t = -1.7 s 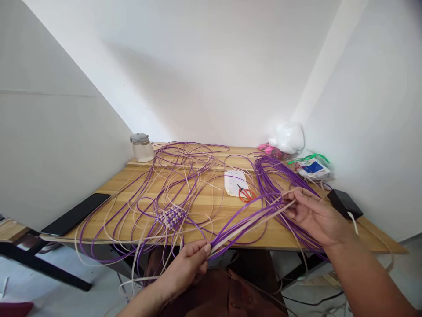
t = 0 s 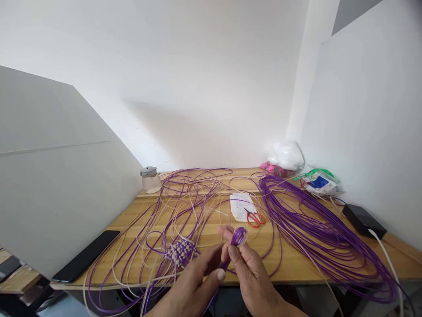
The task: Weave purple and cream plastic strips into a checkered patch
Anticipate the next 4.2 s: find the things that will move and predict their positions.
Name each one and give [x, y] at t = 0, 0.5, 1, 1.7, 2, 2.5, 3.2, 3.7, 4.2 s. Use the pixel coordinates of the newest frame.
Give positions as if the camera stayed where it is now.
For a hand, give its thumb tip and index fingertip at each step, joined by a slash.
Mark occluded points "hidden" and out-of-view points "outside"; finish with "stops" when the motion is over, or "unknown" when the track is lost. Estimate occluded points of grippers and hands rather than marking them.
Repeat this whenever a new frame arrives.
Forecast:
bundle of folded purple and cream strips: [235, 242] [244, 244] [233, 257] [235, 267] [231, 264] [239, 279] [236, 292] [229, 271] [227, 271]
left hand: [225, 272]/[231, 251] [242, 261]/[244, 247] [233, 272]/[241, 289] [230, 284]/[237, 268] [229, 282]/[236, 263] [234, 293]/[242, 277] [226, 295]/[231, 270] [226, 286]/[231, 268] [231, 288]/[233, 270]
right hand: [229, 247]/[222, 256] [240, 248]/[228, 236] [248, 251]/[236, 238] [248, 250]/[242, 247] [248, 256]/[239, 246] [245, 256]/[243, 253] [248, 263]/[247, 278] [242, 256]/[241, 252] [244, 271]/[235, 265]

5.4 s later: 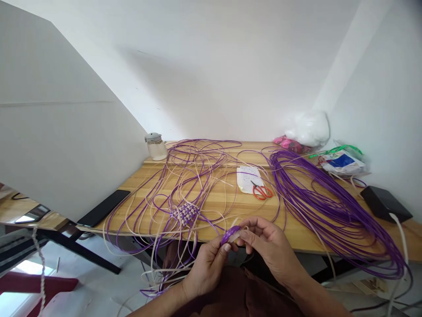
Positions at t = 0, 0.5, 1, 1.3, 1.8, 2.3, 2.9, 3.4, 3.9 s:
bundle of folded purple and cream strips: [230, 235] [233, 240] [231, 241] [233, 246] [232, 242] [237, 248] [234, 248] [240, 254] [241, 252]
left hand: [228, 245]/[235, 250] [231, 251]/[238, 257] [229, 252]/[233, 259] [233, 256]/[237, 266] [230, 252]/[234, 265] [235, 259]/[239, 282] [233, 259]/[240, 280] [235, 261]/[234, 284] [235, 258]/[234, 276]
right hand: [240, 230]/[239, 228] [242, 233]/[245, 238] [244, 232]/[244, 241] [247, 242]/[253, 254] [254, 226]/[251, 231] [247, 237]/[249, 241] [247, 239]/[245, 239] [252, 240]/[256, 249] [251, 229]/[252, 242]

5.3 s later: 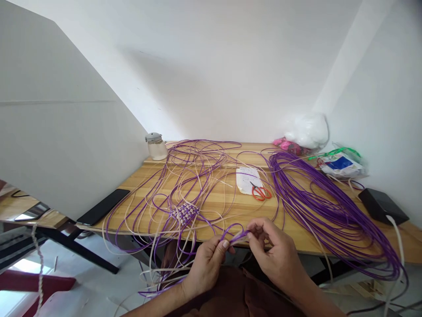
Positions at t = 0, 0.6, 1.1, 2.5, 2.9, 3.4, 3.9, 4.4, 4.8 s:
bundle of folded purple and cream strips: [232, 235] [233, 235] [229, 236] [235, 239] [235, 244] [233, 243] [235, 239] stops
left hand: [227, 240]/[231, 255] [230, 241]/[236, 243] [229, 241]/[235, 245] [227, 245]/[233, 254] [230, 252]/[233, 258] [228, 251]/[232, 260] [226, 247]/[234, 258] [227, 242]/[233, 252] [228, 244]/[235, 246]
right hand: [250, 234]/[250, 232] [245, 226]/[244, 226] [241, 230]/[238, 226] [244, 227]/[246, 238] [245, 230]/[250, 243] [247, 232]/[253, 244] [247, 227]/[251, 238] [247, 226]/[245, 228] [241, 235]/[239, 228]

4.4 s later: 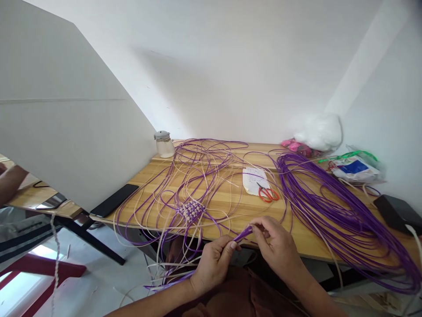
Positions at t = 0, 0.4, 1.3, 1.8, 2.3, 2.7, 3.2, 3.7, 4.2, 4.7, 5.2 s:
bundle of folded purple and cream strips: [241, 235] [241, 236] [243, 243] [235, 244] [241, 242] [243, 245] [242, 235] [230, 231] [197, 216] [227, 192] [229, 190]
checkered woven patch: [191, 211] [191, 211] [191, 211] [191, 211] [191, 211] [191, 211] [191, 211] [191, 211] [192, 205] [224, 199] [232, 195]
left hand: [234, 241]/[240, 252] [235, 243]/[242, 246] [236, 250]/[244, 250] [234, 249]/[241, 242] [234, 246]/[241, 244] [235, 248]/[241, 248] [233, 241]/[237, 248] [217, 238]/[227, 251] [178, 216]/[189, 211] [223, 200]/[224, 197] [228, 199]/[230, 196]
right hand: [254, 227]/[252, 229] [248, 236]/[247, 229] [249, 229]/[246, 238] [243, 236]/[243, 245] [249, 235]/[246, 238] [251, 228]/[253, 242] [253, 221]/[242, 224] [241, 230]/[235, 229] [220, 236]/[213, 227] [248, 189]/[239, 184] [236, 184]/[235, 184]

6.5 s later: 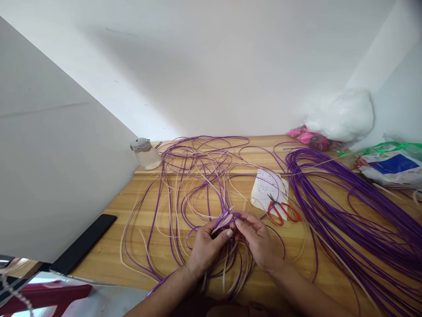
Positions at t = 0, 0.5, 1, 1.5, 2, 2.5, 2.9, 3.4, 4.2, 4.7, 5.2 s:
bundle of folded purple and cream strips: [224, 222] [225, 220] [226, 227] [228, 229] [231, 231] [230, 225] [229, 223] [216, 224] [210, 220] [201, 216] [221, 218]
single purple plastic strip: hidden hidden hidden hidden hidden hidden hidden hidden [239, 218] [239, 219] [230, 236]
left hand: [230, 229]/[233, 226] [225, 229]/[232, 224] [231, 233]/[234, 232] [231, 234]/[233, 226] [233, 237]/[233, 239] [228, 233]/[229, 226] [226, 233]/[230, 226] [226, 233]/[223, 216] [222, 222]/[226, 235] [209, 220]/[217, 225] [233, 226]/[232, 231]
right hand: [236, 221]/[232, 215] [237, 219]/[232, 217] [234, 222]/[231, 215] [237, 215]/[237, 223] [242, 214]/[243, 219] [241, 213]/[240, 214] [243, 213]/[243, 214] [244, 213]/[242, 215] [236, 220]/[232, 221] [249, 211]/[244, 217] [228, 235]/[230, 245]

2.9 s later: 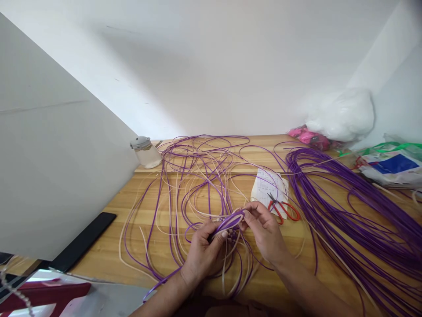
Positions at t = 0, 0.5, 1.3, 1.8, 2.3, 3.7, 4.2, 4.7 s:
bundle of folded purple and cream strips: [229, 222] [216, 223] [210, 219] [201, 215] [222, 217] [162, 227] [204, 214] [236, 205]
single purple plastic strip: hidden hidden [239, 216] [239, 217] [231, 234] [249, 280] [262, 298] outside
left hand: [226, 231]/[230, 225] [227, 231]/[223, 214] [222, 220]/[226, 233] [209, 219]/[217, 223] [233, 224]/[233, 229] [188, 236]/[188, 249] unknown
right hand: [244, 211]/[244, 213] [245, 211]/[242, 213] [236, 218]/[232, 220] [249, 209]/[244, 216] [228, 233]/[231, 243] [263, 228]/[257, 242] unknown

